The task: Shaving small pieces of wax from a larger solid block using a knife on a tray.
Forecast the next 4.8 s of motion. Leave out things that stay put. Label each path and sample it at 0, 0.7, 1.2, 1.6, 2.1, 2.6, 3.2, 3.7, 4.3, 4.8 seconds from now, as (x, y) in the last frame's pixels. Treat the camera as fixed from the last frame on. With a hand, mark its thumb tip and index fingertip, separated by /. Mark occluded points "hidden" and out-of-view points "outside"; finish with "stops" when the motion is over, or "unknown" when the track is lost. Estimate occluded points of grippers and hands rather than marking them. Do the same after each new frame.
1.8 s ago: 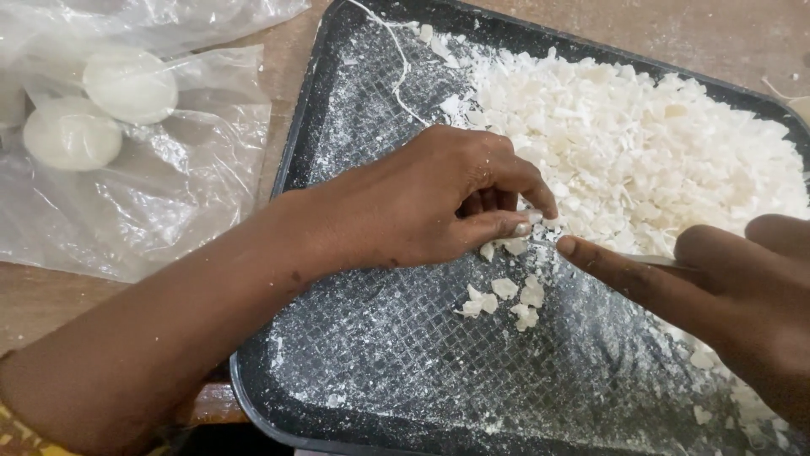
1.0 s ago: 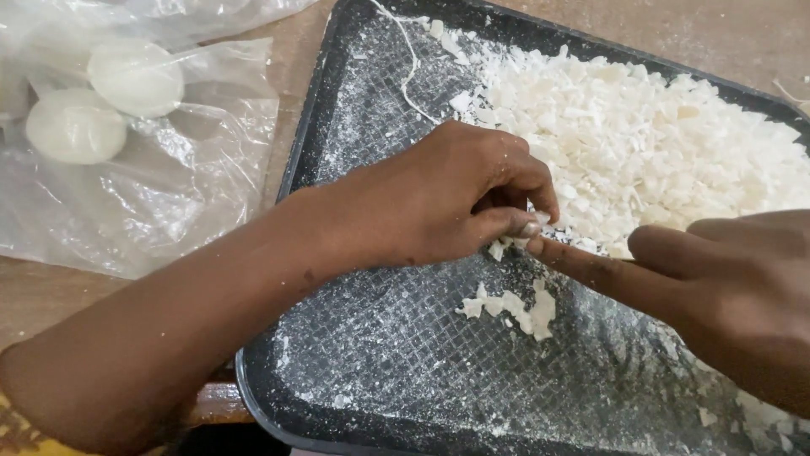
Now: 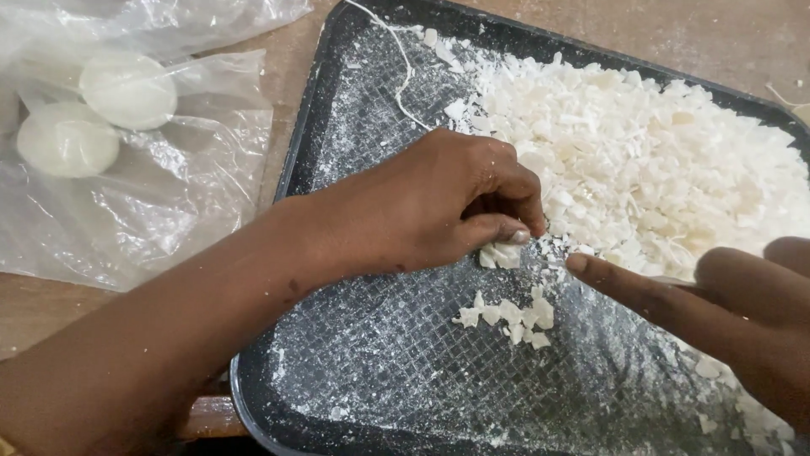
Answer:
small metal knife: (658, 281) (647, 277) (653, 283) (657, 287) (661, 292) (654, 286) (643, 286) (677, 299) (656, 292) (623, 296)
left hand: (522, 246)/(524, 237) (519, 251)/(521, 239) (514, 248)/(519, 237) (514, 244)/(521, 233) (520, 252)/(509, 236) (514, 243)/(509, 235) (504, 247)/(493, 234) (504, 252)/(497, 234) (505, 253)/(492, 237) (498, 250)/(482, 236)
right hand: (686, 313)/(596, 281) (672, 296)/(594, 264) (653, 299)/(557, 274) (639, 276)/(524, 266) (678, 322)/(594, 280) (682, 316)/(601, 281) (663, 320)/(584, 280) (687, 321)/(596, 285) (641, 393)/(566, 276) outside/(561, 280)

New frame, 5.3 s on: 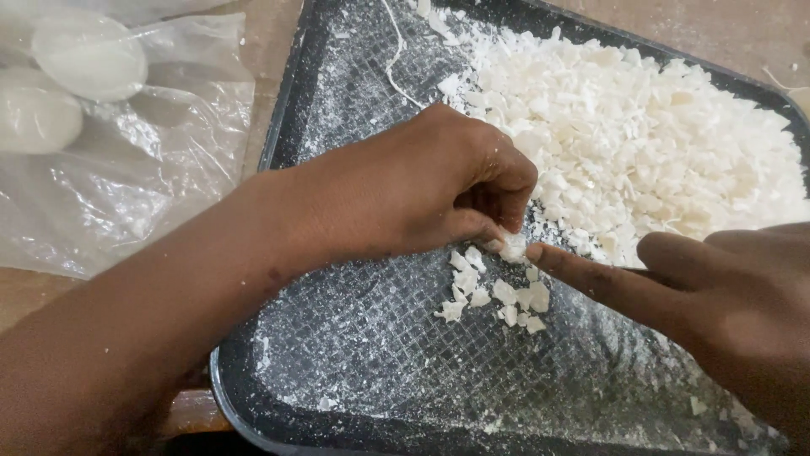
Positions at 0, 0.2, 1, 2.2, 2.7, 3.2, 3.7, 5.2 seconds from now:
small metal knife: (626, 270) (648, 300) (634, 284) (631, 282) (644, 292) (643, 292) (653, 299) (638, 288)
small white wax piece: (510, 246) (511, 247) (516, 251) (514, 254) (520, 249) (530, 259) (526, 261) (514, 255)
left hand: (502, 240)/(500, 227) (506, 247)/(498, 236) (511, 245)/(518, 238) (508, 238)/(519, 240) (512, 241)/(514, 233) (510, 270)/(503, 245) (512, 279)/(521, 243) (509, 270)/(511, 247)
right hand: (640, 314)/(573, 267) (639, 424)/(571, 294) (656, 326)/(583, 276) (654, 319)/(589, 284) (674, 296)/(609, 288) (668, 323)/(591, 292) (662, 342)/(584, 304) (655, 323)/(572, 274)

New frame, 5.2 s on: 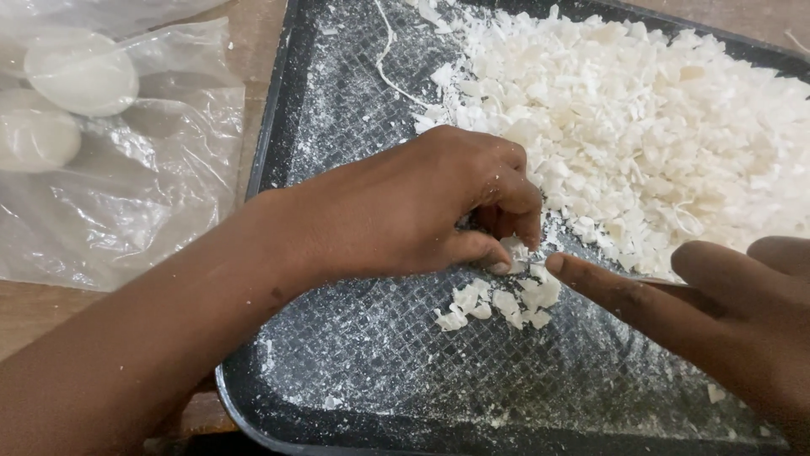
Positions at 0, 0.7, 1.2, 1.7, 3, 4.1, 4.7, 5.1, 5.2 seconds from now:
small metal knife: (648, 280) (633, 280) (668, 288) (647, 268) (660, 275) (619, 272) (669, 292) (647, 272) (643, 272)
left hand: (510, 270)/(512, 246) (507, 254)/(523, 241) (501, 271)/(491, 240) (499, 263)/(493, 246) (495, 262)/(509, 246) (493, 253)/(500, 245) (494, 267)/(491, 244) stops
right hand: (667, 315)/(580, 266) (641, 437)/(577, 280) (679, 309)/(623, 269) (649, 328)/(568, 258) (689, 303)/(601, 266) (624, 432)/(573, 275) (687, 349)/(618, 301) (659, 326)/(578, 267) (651, 329)/(575, 259)

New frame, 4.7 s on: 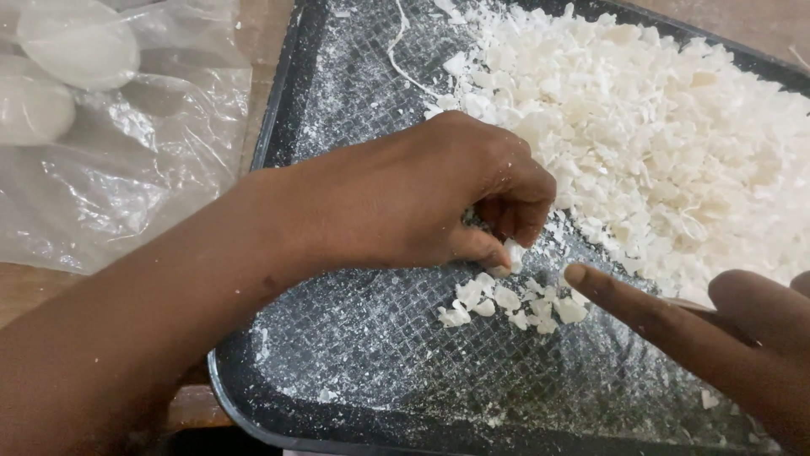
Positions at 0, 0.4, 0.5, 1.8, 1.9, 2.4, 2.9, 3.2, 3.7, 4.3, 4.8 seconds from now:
small metal knife: (671, 303) (652, 282) (649, 281) (661, 300) (653, 303) (645, 283) (631, 294) (655, 288) (625, 282) (634, 283) (621, 291)
left hand: (506, 268)/(504, 245) (512, 267)/(511, 246) (511, 269)/(508, 249) (499, 286)/(489, 250) (496, 286)/(489, 250) (501, 273)/(494, 252) (503, 272)/(496, 253) (506, 271)/(501, 251) (504, 279)/(497, 256) (508, 277)/(499, 255) (500, 275)/(487, 261)
right hand: (686, 360)/(619, 310) (662, 336)/(583, 273) (654, 339)/(581, 265) (681, 322)/(597, 291) (651, 338)/(563, 295) (656, 334)/(572, 273) (623, 389)/(569, 287) (663, 327)/(590, 270) (634, 379)/(567, 280) (643, 354)/(572, 284) (612, 418)/(567, 289)

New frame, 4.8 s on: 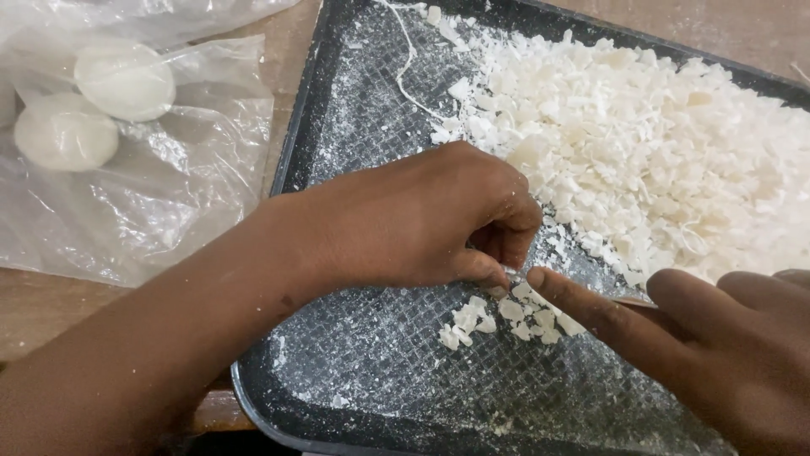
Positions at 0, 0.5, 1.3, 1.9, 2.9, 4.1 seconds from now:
small metal knife: (626, 301) (617, 292) (652, 300) (637, 291) (608, 283) (604, 288)
small white wax piece: (511, 275) (510, 273) (515, 259) (513, 261) (511, 268) (533, 263)
left hand: (502, 286)/(489, 272) (507, 290)/(503, 266) (501, 273)/(519, 251) (502, 270)/(511, 254) (502, 286)/(499, 261) (512, 286)/(525, 260)
right hand: (619, 430)/(573, 299) (620, 449)/(559, 295) (672, 322)/(589, 284) (654, 316)/(573, 274) (635, 325)/(546, 279) (619, 319)/(554, 274)

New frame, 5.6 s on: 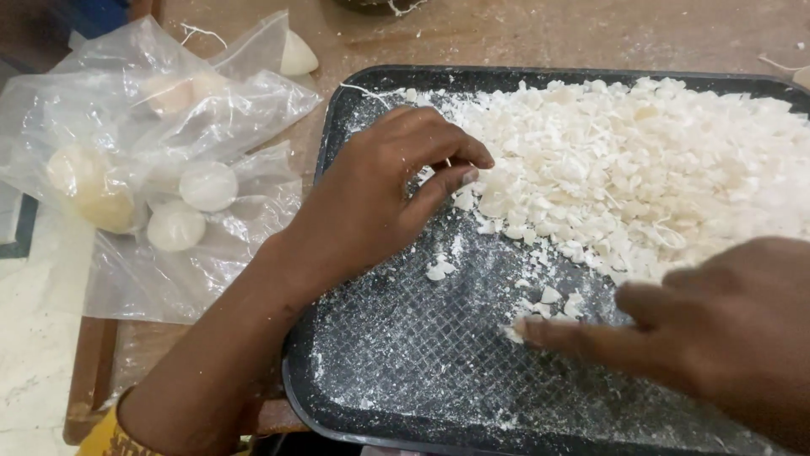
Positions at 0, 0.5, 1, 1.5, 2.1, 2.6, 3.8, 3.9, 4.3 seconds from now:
small metal knife: hidden (581, 348) (603, 266) (566, 282) (576, 268) (583, 259) (563, 281) (563, 282) (571, 284)
translucent white wax chunk: hidden hidden hidden (452, 160) (465, 233) (470, 229) (471, 239) stops
small cluster of wax chips: (544, 310) (551, 272) hidden hidden hidden hidden hidden hidden hidden
left hand: (470, 180)/(478, 165) (449, 157)/(464, 138) (488, 205)/(493, 175) (457, 162)/(475, 137) (462, 263)/(475, 226) (454, 243)/(497, 210) (471, 255)/(478, 232) stops
right hand: (634, 340)/(534, 316) (623, 398)/(521, 357) (657, 302)/(548, 270) (602, 305)/(511, 273) (627, 269)/(538, 241) (619, 289)/(534, 270) (595, 326)/(517, 290) stops

